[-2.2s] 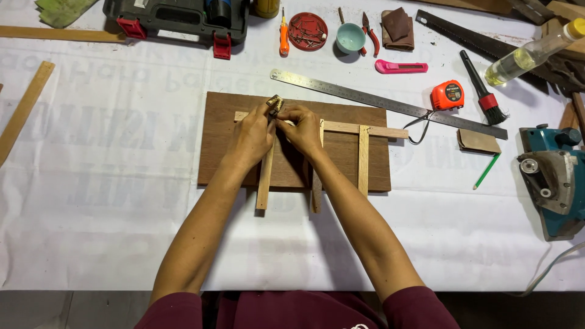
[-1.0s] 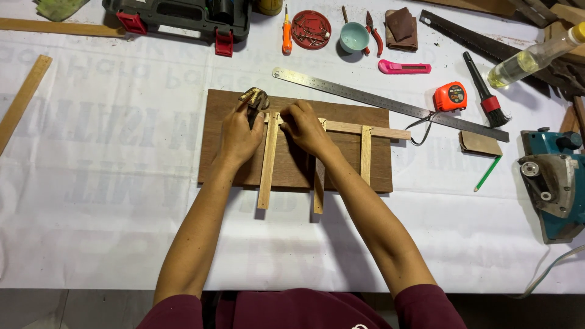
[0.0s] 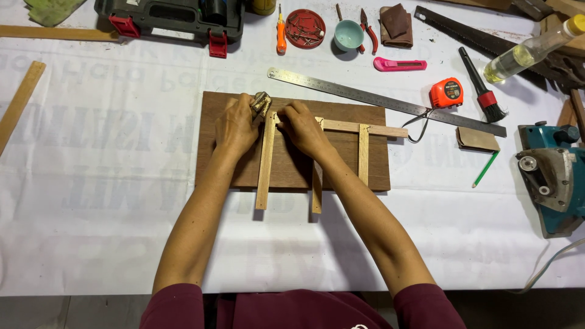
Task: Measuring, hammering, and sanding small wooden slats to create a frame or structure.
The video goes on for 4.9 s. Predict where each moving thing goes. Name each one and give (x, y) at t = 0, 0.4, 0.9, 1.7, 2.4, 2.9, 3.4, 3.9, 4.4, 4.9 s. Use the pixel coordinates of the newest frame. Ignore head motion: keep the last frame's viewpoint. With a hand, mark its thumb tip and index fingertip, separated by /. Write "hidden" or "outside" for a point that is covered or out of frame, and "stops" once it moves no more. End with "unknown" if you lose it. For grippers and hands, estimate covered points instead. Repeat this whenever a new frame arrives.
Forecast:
claw hammer: (257, 108) (255, 108) (271, 100) (312, 100) (253, 56) (249, 61) (248, 62) (239, 69) stops
wooden slat frame with three legs: (317, 146) (316, 146) (313, 141) stops
left hand: (250, 124)/(247, 105) (252, 123)/(246, 106) (277, 118)/(263, 97) (319, 119)/(312, 98) (252, 72)/(248, 46) (250, 72)/(247, 54) (248, 72)/(244, 46) (283, 120)/(287, 103) (282, 128)/(283, 101) (276, 131)/(267, 110)
right hand: (278, 126)/(280, 115) (276, 126)/(278, 114) (291, 110)/(293, 86) (334, 115)/(338, 94) (267, 70)/(271, 51) (263, 69)/(266, 57) (282, 73)/(280, 60) (341, 124)/(334, 106) (346, 133)/(341, 118) (344, 126)/(340, 116)

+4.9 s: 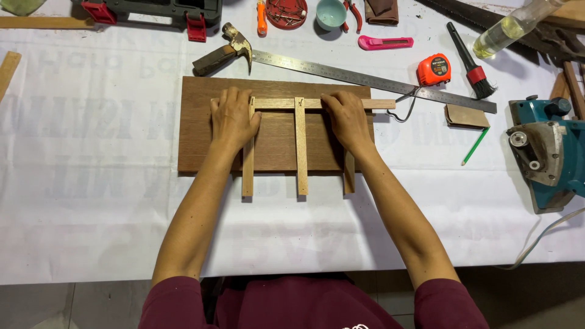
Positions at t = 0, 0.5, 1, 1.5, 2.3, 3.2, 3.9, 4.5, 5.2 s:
wooden slat frame with three legs: (301, 123) (301, 115) (269, 106) (184, 122) outside outside outside outside outside
left hand: (259, 115)/(249, 93) (232, 112)/(236, 87) (182, 120)/(174, 92) (89, 179)/(64, 164) outside outside outside outside outside
right hand: (327, 107)/(324, 96) (331, 99)/(325, 85) (297, 84)/(290, 71) (204, 95)/(180, 89) outside outside outside outside outside

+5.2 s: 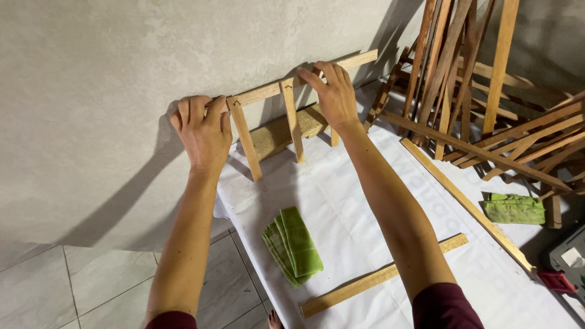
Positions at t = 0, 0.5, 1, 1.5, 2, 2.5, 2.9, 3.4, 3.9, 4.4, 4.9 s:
wooden slat frame with three legs: (291, 102) (286, 102) (284, 102) (284, 104) (271, 114) (271, 114) (271, 114) hidden hidden hidden hidden
left hand: (227, 114)/(224, 100) (228, 118)/(237, 96) (242, 113)/(254, 101) (245, 118)/(258, 97) (296, 164)/(307, 147) (392, 258)/(408, 247) outside/(478, 327) outside outside outside outside
right hand: (324, 82)/(301, 68) (317, 83)/(297, 68) (316, 82)/(296, 66) (315, 88)/(301, 67) (332, 158)/(328, 134) (409, 265)/(417, 240) outside/(497, 327) outside outside outside outside

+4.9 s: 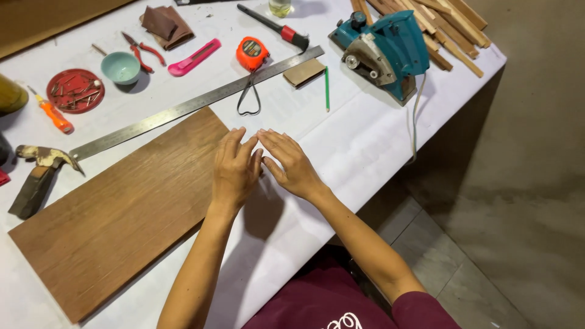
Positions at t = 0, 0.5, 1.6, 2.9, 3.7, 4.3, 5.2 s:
left hand: (260, 151)/(255, 136) (337, 105)/(340, 88) outside (417, 14)/(437, 1) outside outside outside
right hand: (265, 159)/(259, 135) (341, 111)/(343, 89) outside (437, 26)/(437, 17) (450, 24)/(446, 13) outside (445, 17)/(444, 10)

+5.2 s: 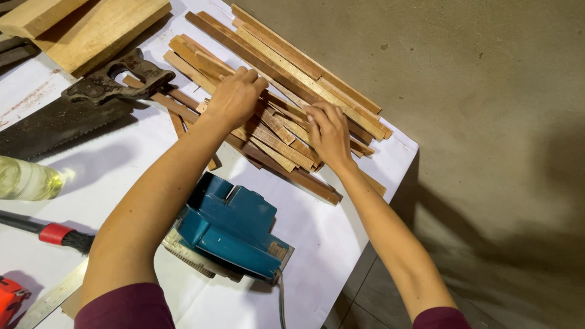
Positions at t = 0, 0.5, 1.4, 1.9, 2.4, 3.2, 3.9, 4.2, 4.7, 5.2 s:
light wooden slat: hidden hidden (284, 95) (228, 132) (124, 267) outside outside outside outside outside
left hand: (251, 99)/(259, 91) (259, 110)/(273, 93) (256, 87)/(267, 73) (195, 150)/(208, 136) outside outside outside outside outside outside
right hand: (311, 120)/(307, 110) (324, 108)/(322, 93) (302, 116)/(305, 99) (262, 165)/(255, 144) (158, 318)/(127, 308) outside outside outside outside outside

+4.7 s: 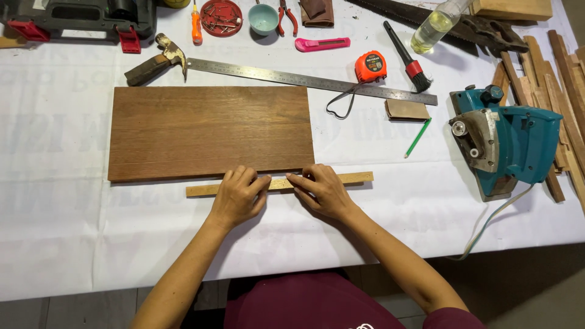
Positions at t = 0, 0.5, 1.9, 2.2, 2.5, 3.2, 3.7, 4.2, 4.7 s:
dark brown wooden board: (211, 131) (211, 131) (234, 117) (249, 107) (262, 91) (270, 90) (340, 18) outside outside
left hand: (265, 188)/(267, 179) (219, 148)/(206, 135) (185, 108)/(130, 98) (196, 92)/(137, 85) (207, 75)/(110, 41) (301, 77)/(294, 41) (320, 12)/outside outside outside
right hand: (294, 190)/(287, 176) (301, 140)/(310, 122) (320, 114)/(346, 94) (350, 91)/(361, 83) (376, 68)/(387, 57) (377, 87)/(396, 72) (343, 80)/(369, 60) outside outside

